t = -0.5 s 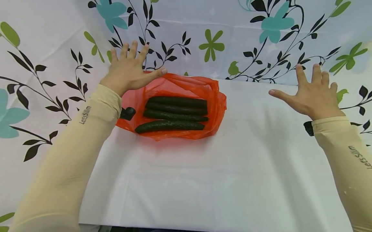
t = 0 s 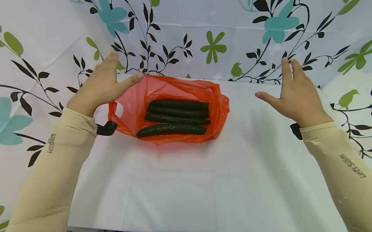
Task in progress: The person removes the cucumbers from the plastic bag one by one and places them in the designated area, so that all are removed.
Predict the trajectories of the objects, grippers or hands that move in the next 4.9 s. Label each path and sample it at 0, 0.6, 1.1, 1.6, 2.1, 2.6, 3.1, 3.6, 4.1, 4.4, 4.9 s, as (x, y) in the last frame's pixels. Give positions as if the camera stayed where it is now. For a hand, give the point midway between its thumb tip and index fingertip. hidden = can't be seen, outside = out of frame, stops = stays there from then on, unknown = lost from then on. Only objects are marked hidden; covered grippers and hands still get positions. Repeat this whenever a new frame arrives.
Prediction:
left hand: (125, 63) (106, 78) (97, 99) (114, 115) (124, 115) (122, 120) (123, 122) (124, 123) stops
right hand: (269, 77) (243, 76) (218, 75) (191, 77) (164, 96) (168, 110) (173, 124) (173, 127) stops

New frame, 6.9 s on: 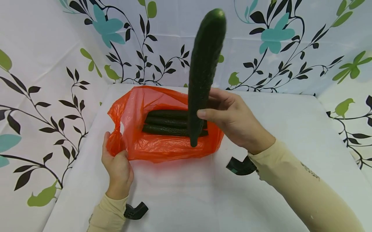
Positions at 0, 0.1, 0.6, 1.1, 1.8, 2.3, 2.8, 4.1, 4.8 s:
long curved green cucumber: (203, 72) (218, 63) (284, 54) (292, 78) (277, 99) (271, 112) (268, 116) (270, 117) (271, 116)
right hand: (193, 102) (203, 96) (259, 79) (284, 88) (278, 102) (272, 112) (268, 116) (263, 116) (249, 97)

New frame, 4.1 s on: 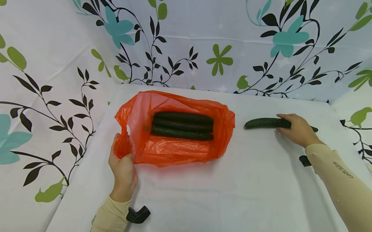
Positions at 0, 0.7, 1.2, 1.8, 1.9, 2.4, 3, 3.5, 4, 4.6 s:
right hand: (272, 121) (258, 102) (236, 86) (185, 99) (180, 100) (166, 121) (175, 130) (176, 135) (177, 137) (181, 136)

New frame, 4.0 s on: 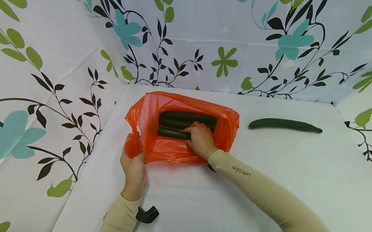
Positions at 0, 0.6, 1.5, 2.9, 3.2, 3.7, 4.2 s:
bumpy green cucumber: (187, 135) (188, 136) (185, 136) (182, 100) (199, 85) (261, 59) (314, 63)
right hand: (181, 136) (186, 135) (192, 138) (197, 117) (214, 105) (254, 93) (295, 81)

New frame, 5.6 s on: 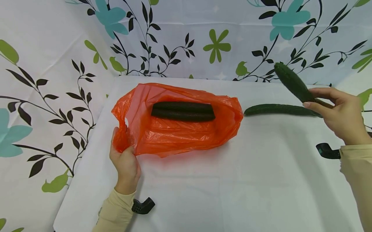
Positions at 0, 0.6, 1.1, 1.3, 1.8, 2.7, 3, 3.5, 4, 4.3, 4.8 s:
bumpy green cucumber: (302, 91) (283, 113) (281, 120) (281, 120) stops
left hand: (123, 135) (122, 136) (122, 138) (122, 137) (123, 136) (123, 135) (123, 135) (124, 136) (127, 134) (130, 135) (131, 134)
right hand: (303, 97) (290, 117) (284, 121) (282, 121) (280, 121) (254, 108) (243, 105) (210, 98) (161, 93) (148, 83) (147, 99)

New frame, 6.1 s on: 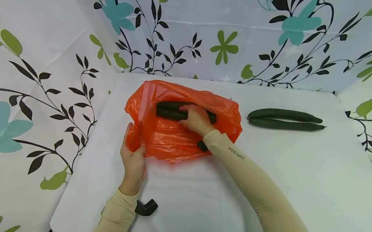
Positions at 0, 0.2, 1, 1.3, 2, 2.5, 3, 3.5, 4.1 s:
smooth dark green cucumber: (185, 116) (185, 117) (182, 119) (183, 122) (171, 129) (163, 135) (167, 133) hidden (257, 68)
right hand: (176, 115) (176, 116) (181, 117) (183, 118) (179, 127) (172, 131) (170, 130) (182, 117) (223, 96)

